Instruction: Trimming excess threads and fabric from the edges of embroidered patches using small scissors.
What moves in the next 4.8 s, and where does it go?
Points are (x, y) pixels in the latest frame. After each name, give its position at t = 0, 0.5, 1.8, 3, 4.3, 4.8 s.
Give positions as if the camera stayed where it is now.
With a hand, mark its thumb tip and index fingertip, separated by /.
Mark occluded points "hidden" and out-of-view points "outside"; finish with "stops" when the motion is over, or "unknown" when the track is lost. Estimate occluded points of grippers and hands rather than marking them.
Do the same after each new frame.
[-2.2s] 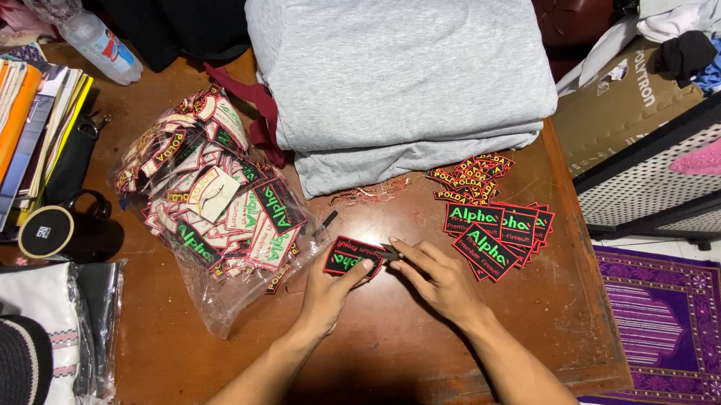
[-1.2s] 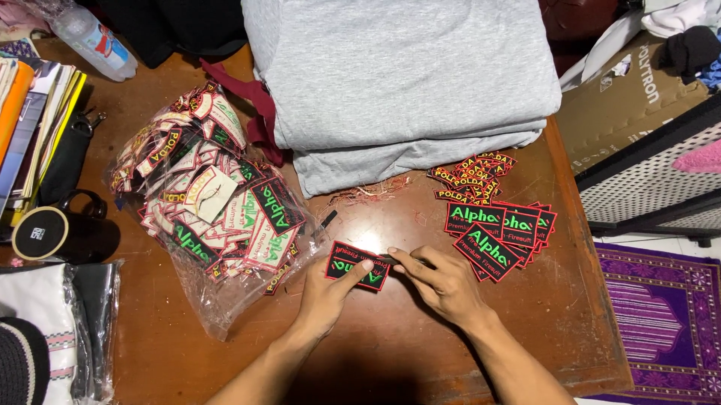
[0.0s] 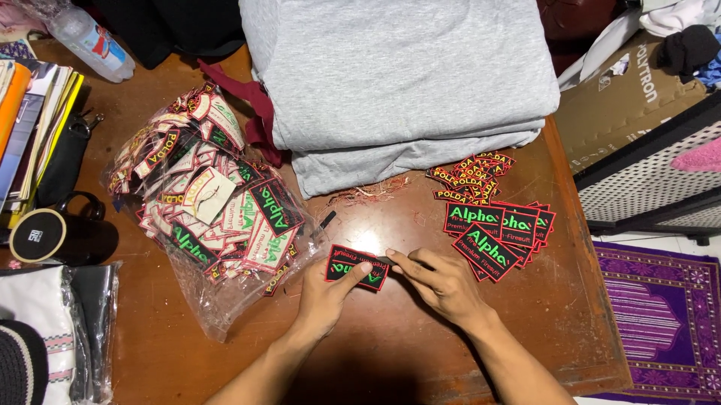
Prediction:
black Alpha patch with red border: (357, 268) (356, 268) (356, 267) (354, 266) (392, 244) (387, 249)
yellow-handled thread snips: (394, 262) (394, 264) (393, 263) (391, 274) (428, 252) (421, 267)
right hand: (398, 273)/(389, 253) (396, 275)/(389, 255) (398, 273)/(389, 253) (402, 281)/(386, 267) (401, 258)/(405, 268) (391, 273)/(389, 284)

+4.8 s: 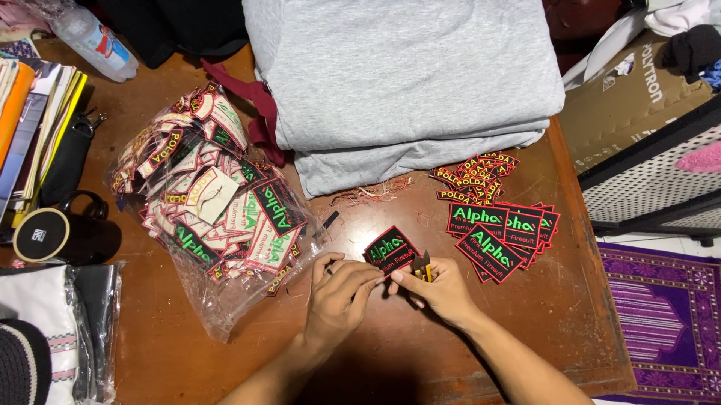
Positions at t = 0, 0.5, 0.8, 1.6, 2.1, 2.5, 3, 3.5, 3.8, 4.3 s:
black Alpha patch with red border: (390, 250) (394, 244) (395, 245) (370, 241) stops
yellow-handled thread snips: (424, 268) (430, 254) (428, 255) (407, 259) (410, 262) (408, 264) (409, 264) (408, 263) (407, 271) (407, 262)
left hand: (375, 274)/(382, 276) (357, 266)/(359, 266) (366, 263)/(367, 253) (368, 263)/(374, 259) stops
right hand: (393, 274)/(392, 285) (402, 258)/(406, 272) (401, 262)/(406, 281) (411, 271)/(404, 247) (414, 270)/(402, 255) (413, 271)/(400, 257) (412, 271)/(400, 256) (413, 271)/(401, 256) (408, 275)/(399, 263) (412, 270)/(401, 255)

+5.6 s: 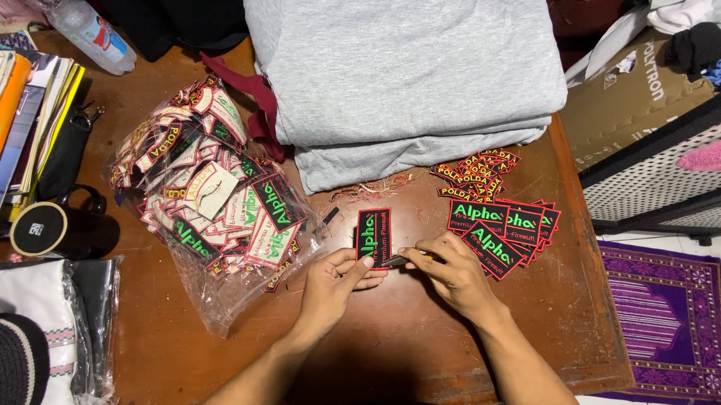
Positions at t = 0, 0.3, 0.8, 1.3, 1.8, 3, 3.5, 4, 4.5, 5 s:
black Alpha patch with red border: (373, 239) (373, 239) (370, 235) (369, 234) (372, 237) (370, 235) (368, 235) (380, 242) (384, 240) (389, 245)
right hand: (411, 266)/(401, 251) (408, 266)/(400, 251) (415, 258)/(408, 245) (414, 260)/(409, 243) (409, 267)/(401, 249) (406, 272)/(395, 255) (416, 260)/(412, 241) (409, 267)/(400, 249) (406, 270)/(396, 254) (407, 271)/(397, 256)

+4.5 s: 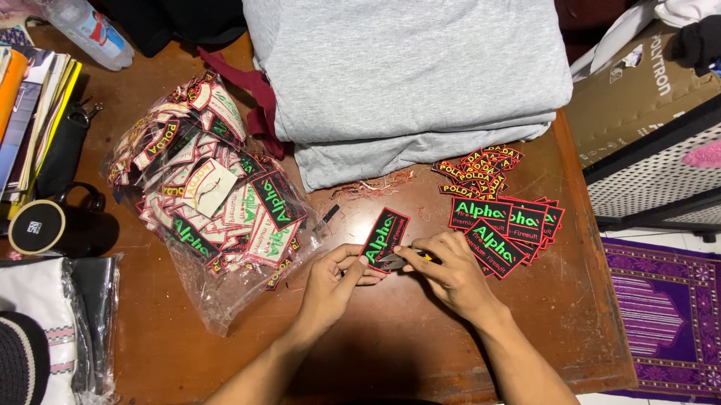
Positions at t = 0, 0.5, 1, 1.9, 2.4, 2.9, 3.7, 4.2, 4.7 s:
black Alpha patch with red border: (384, 239) (390, 243) (392, 245) (394, 251) (395, 252) (396, 254) (394, 246) (394, 246) (389, 236)

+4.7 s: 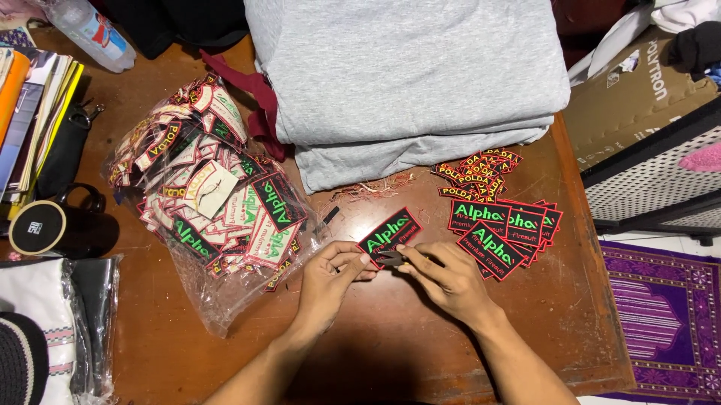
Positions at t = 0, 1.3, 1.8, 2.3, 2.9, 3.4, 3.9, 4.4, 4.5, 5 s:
black Alpha patch with red border: (389, 237) (369, 223) (374, 224) (368, 220) (373, 225) stops

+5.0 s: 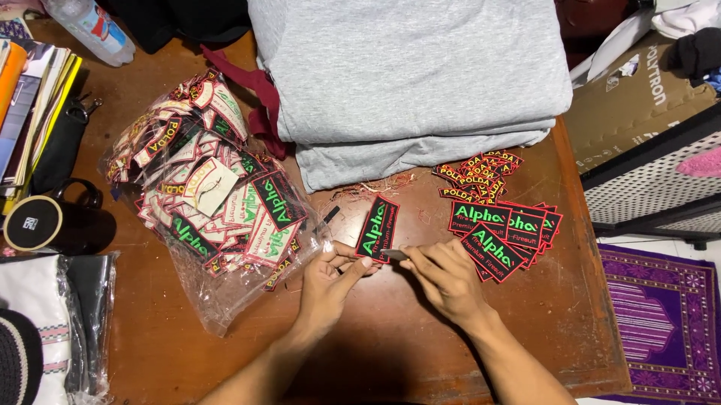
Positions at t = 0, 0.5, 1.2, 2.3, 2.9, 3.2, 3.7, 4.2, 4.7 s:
black Alpha patch with red border: (377, 228) (380, 230) (386, 235) (382, 232) (383, 235) (393, 246) (398, 257) (391, 259) (392, 261)
yellow-handled thread snips: (406, 256) (408, 255) (399, 266) (402, 261) (418, 247) (454, 223) (437, 252) (456, 236) (435, 248)
left hand: (368, 261)/(361, 258) (369, 262)/(364, 258) (368, 262)/(362, 258) (363, 256)/(356, 252) (364, 259)/(357, 252) (371, 263)/(362, 258) (376, 265)/(372, 265) (386, 273)/(383, 274) (388, 275)/(383, 278)
right hand: (405, 264)/(404, 251) (408, 263)/(408, 249) (400, 273)/(398, 258) (403, 271)/(401, 255) (421, 255)/(420, 243) (457, 235)/(454, 215) (410, 259)/(419, 265) (439, 230)/(430, 239) (406, 258)/(417, 253)

